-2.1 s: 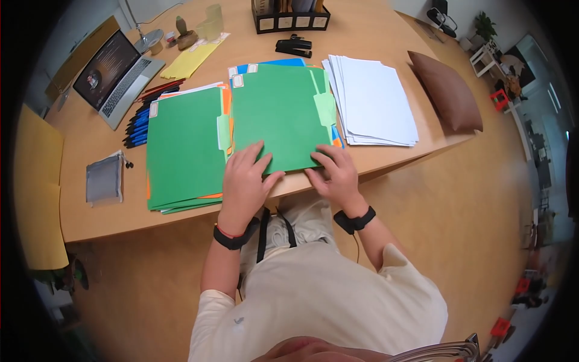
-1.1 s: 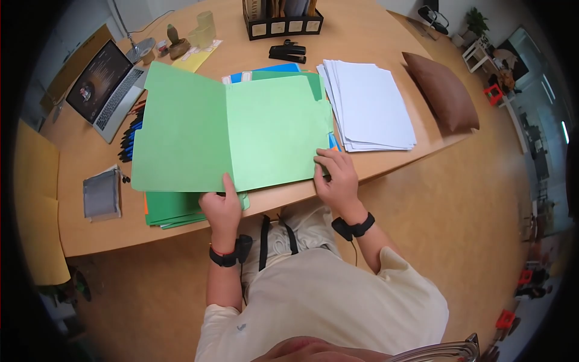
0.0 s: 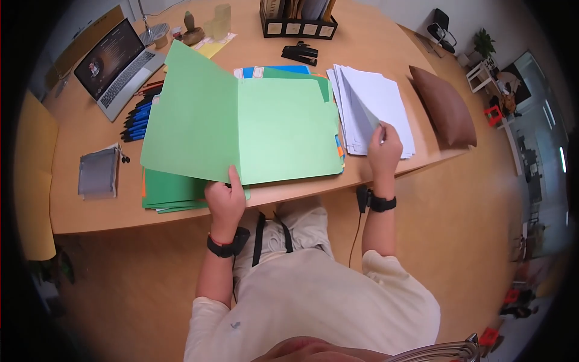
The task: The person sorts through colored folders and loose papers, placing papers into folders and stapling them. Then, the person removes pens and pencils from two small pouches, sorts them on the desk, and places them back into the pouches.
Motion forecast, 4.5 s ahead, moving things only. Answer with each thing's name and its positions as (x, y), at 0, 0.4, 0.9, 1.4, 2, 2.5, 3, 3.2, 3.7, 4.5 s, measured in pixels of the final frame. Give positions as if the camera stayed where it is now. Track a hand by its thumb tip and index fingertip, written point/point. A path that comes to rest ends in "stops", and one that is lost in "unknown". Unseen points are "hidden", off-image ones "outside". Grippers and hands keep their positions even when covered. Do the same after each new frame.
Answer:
white paper sheet: (373, 107) (323, 101) (279, 124) (282, 128) (277, 135) (283, 130) stops
black stapler: (300, 55) (300, 55) (300, 55) (300, 55) (300, 55) (292, 53) (291, 43) (285, 43) (265, 54) (272, 53)
right hand: (379, 127)/(380, 124) (302, 133)/(299, 126) (258, 187)/(253, 167) (268, 189)/(253, 170) (281, 141)/(276, 126) (295, 52)/(296, 48) (283, 41)/(296, 30) (276, 29)/(288, 25) (258, 38)/(263, 45) (265, 39)/(266, 45)

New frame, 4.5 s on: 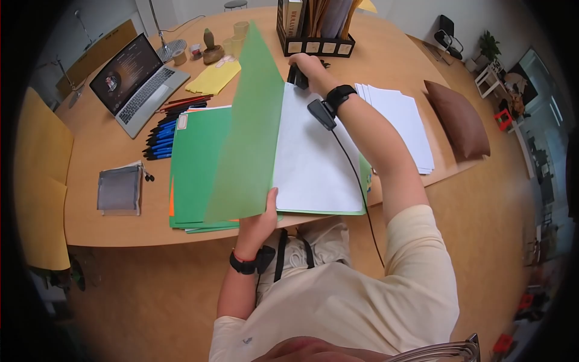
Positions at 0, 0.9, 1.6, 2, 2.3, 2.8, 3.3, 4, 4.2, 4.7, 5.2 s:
green folder: (270, 145) (266, 143) (255, 149) (313, 148) (311, 152) (298, 149) (273, 147) (290, 146) (299, 155) (314, 159) (260, 138)
white paper sheet: (317, 152) (314, 148) (302, 146) hidden hidden hidden hidden hidden hidden hidden hidden
black stapler: (298, 74) (316, 75) (322, 75) stops
left hand: (275, 192)/(271, 188) (273, 190)/(270, 188) (272, 190)/(269, 188) (290, 198)/(282, 178) (285, 196)/(279, 184) (282, 196)/(276, 184) (280, 197)/(275, 183) (283, 197)/(275, 183) (283, 198)/(276, 184) (281, 195)/(276, 182) (218, 196)/(218, 182)
right hand: (290, 59)/(291, 66) (323, 74)/(315, 67) (336, 181)/(336, 158) (343, 183)/(341, 161) (363, 163)/(358, 148) (266, 86)/(267, 80) (233, 71)/(239, 68) (250, 68)/(253, 65) (262, 106)/(257, 96) (288, 130)/(283, 110) (362, 163)/(366, 147)

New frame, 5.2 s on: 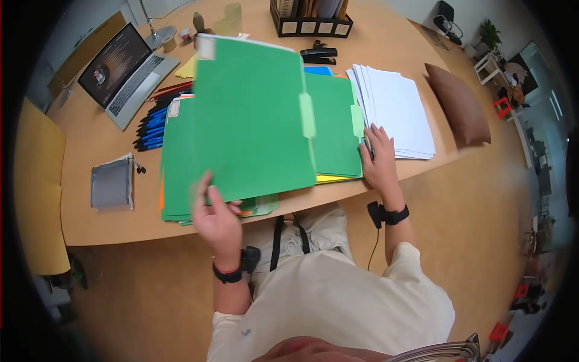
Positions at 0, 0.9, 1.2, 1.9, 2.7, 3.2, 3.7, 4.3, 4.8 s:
green folder: (253, 122) (213, 149) (196, 202) stops
green folder: (331, 127) (331, 127) (331, 127) (323, 114) (328, 134) (288, 134) (290, 138) (287, 142) (283, 140)
white paper sheet: (398, 110) (398, 110) (398, 110) (398, 110) (399, 114) (399, 112) (399, 114) (355, 133) (329, 138)
left hand: (211, 187)/(210, 172) (189, 196)/(166, 188) (300, 175)/(285, 153) (287, 164)/(288, 159) (292, 183)/(290, 183) (261, 186)/(260, 181) (265, 187)/(266, 185) stops
right hand: (362, 147)/(366, 130) (364, 147)/(367, 132) (367, 148)/(368, 135) (370, 147)/(368, 139) (383, 154)/(388, 142) (407, 146)/(407, 143) (405, 143)/(406, 148) (326, 174)/(324, 168) (312, 202)/(307, 176)

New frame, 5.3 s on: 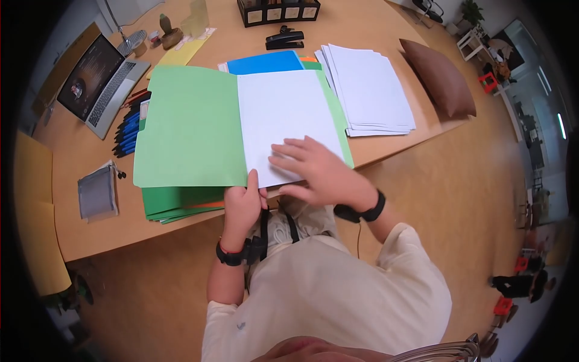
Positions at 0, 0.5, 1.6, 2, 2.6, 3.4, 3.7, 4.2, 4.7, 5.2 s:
black stapler: (284, 40) (273, 43) (250, 58) (250, 60) (251, 62) (275, 39) (264, 40) (271, 40) stops
green folder: (239, 127) (234, 124) (233, 123) (233, 125) (235, 124) (227, 124) (224, 127) (223, 125) (279, 120) (256, 125)
white paper sheet: (289, 122) (284, 125) (285, 134) (284, 135) (285, 135) (276, 122) (275, 121) (272, 124) (311, 169) (278, 178)
left hand: (255, 170)/(262, 185) (246, 173)/(256, 189) (246, 170)/(256, 193) (246, 171)/(257, 192) (247, 172)/(258, 193) (244, 170)/(255, 193) (242, 170)/(255, 194) (242, 172)/(243, 158) (263, 180)/(249, 159) (241, 169)/(232, 158)
right hand: (288, 182)/(277, 160) (279, 43)/(278, 38) (245, 33)/(246, 43) (248, 34)/(252, 43) (247, 36)/(245, 48) (268, 36)/(272, 33) (264, 40)/(262, 33) (294, 82)/(292, 84) (320, 127)/(313, 110) (212, 53)/(214, 52)

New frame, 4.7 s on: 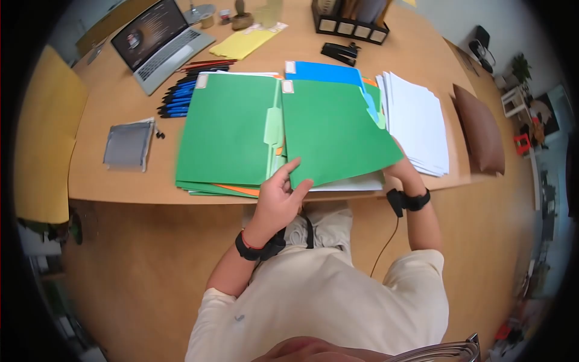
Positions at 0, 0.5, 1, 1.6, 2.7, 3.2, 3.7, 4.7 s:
green folder: (335, 131) (311, 129) (283, 131) (303, 122) (314, 126) (230, 124) (227, 122) (212, 172)
white paper sheet: (353, 185) (323, 184) (321, 182) (317, 178) (322, 182) (237, 177) (229, 177) (226, 175)
blue folder: (330, 74) (330, 74) (330, 74) (330, 74) (330, 74) (330, 74) (330, 74) (340, 113)
left hand: (306, 182)/(298, 159) (288, 166)/(282, 153) (282, 165)/(277, 151) (283, 164)/(278, 152) (275, 163)/(276, 152) (183, 161)/(189, 156) (188, 160)/(178, 153) (320, 158)/(305, 143)
right hand: (369, 149)/(366, 131) (290, 50)/(289, 48) (255, 41)/(261, 40) (260, 45)/(270, 43) (361, 158)/(369, 138) (361, 158)/(366, 141) (361, 159)/(367, 140) (373, 155)/(383, 140)

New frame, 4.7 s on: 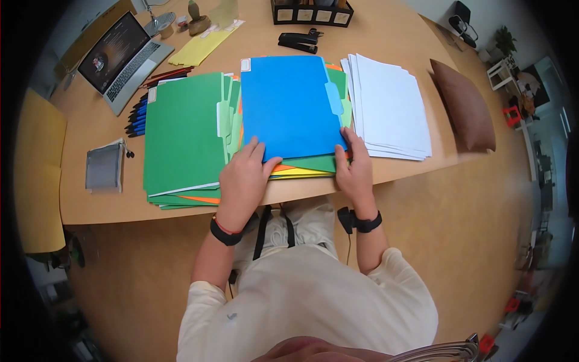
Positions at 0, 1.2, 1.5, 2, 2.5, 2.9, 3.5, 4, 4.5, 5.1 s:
blue folder: (289, 109) (245, 121) (241, 124) (243, 125) (242, 127) (239, 128) (225, 127) (229, 133) (227, 132) (233, 138)
white paper sheet: (391, 106) (391, 106) (391, 106) (392, 107) (390, 106) (390, 104) (285, 113) (289, 126) (287, 127) (293, 136)
left hand: (276, 159)/(260, 145) (241, 169)/(240, 181) (238, 170)/(240, 183) (238, 170)/(241, 180) (237, 170)/(242, 182) (237, 170)/(242, 186) (236, 168)/(242, 186) (235, 170)/(241, 186) (233, 171)/(240, 188) (242, 171)/(241, 173)
right hand: (336, 147)/(347, 130) (336, 151)/(338, 143) (364, 140)/(378, 127) (375, 144)/(376, 139) (389, 137)/(389, 147) (396, 132)/(395, 135) (259, 171)/(262, 162) (250, 174)/(254, 165) (256, 189)/(252, 164) (261, 193)/(253, 171)

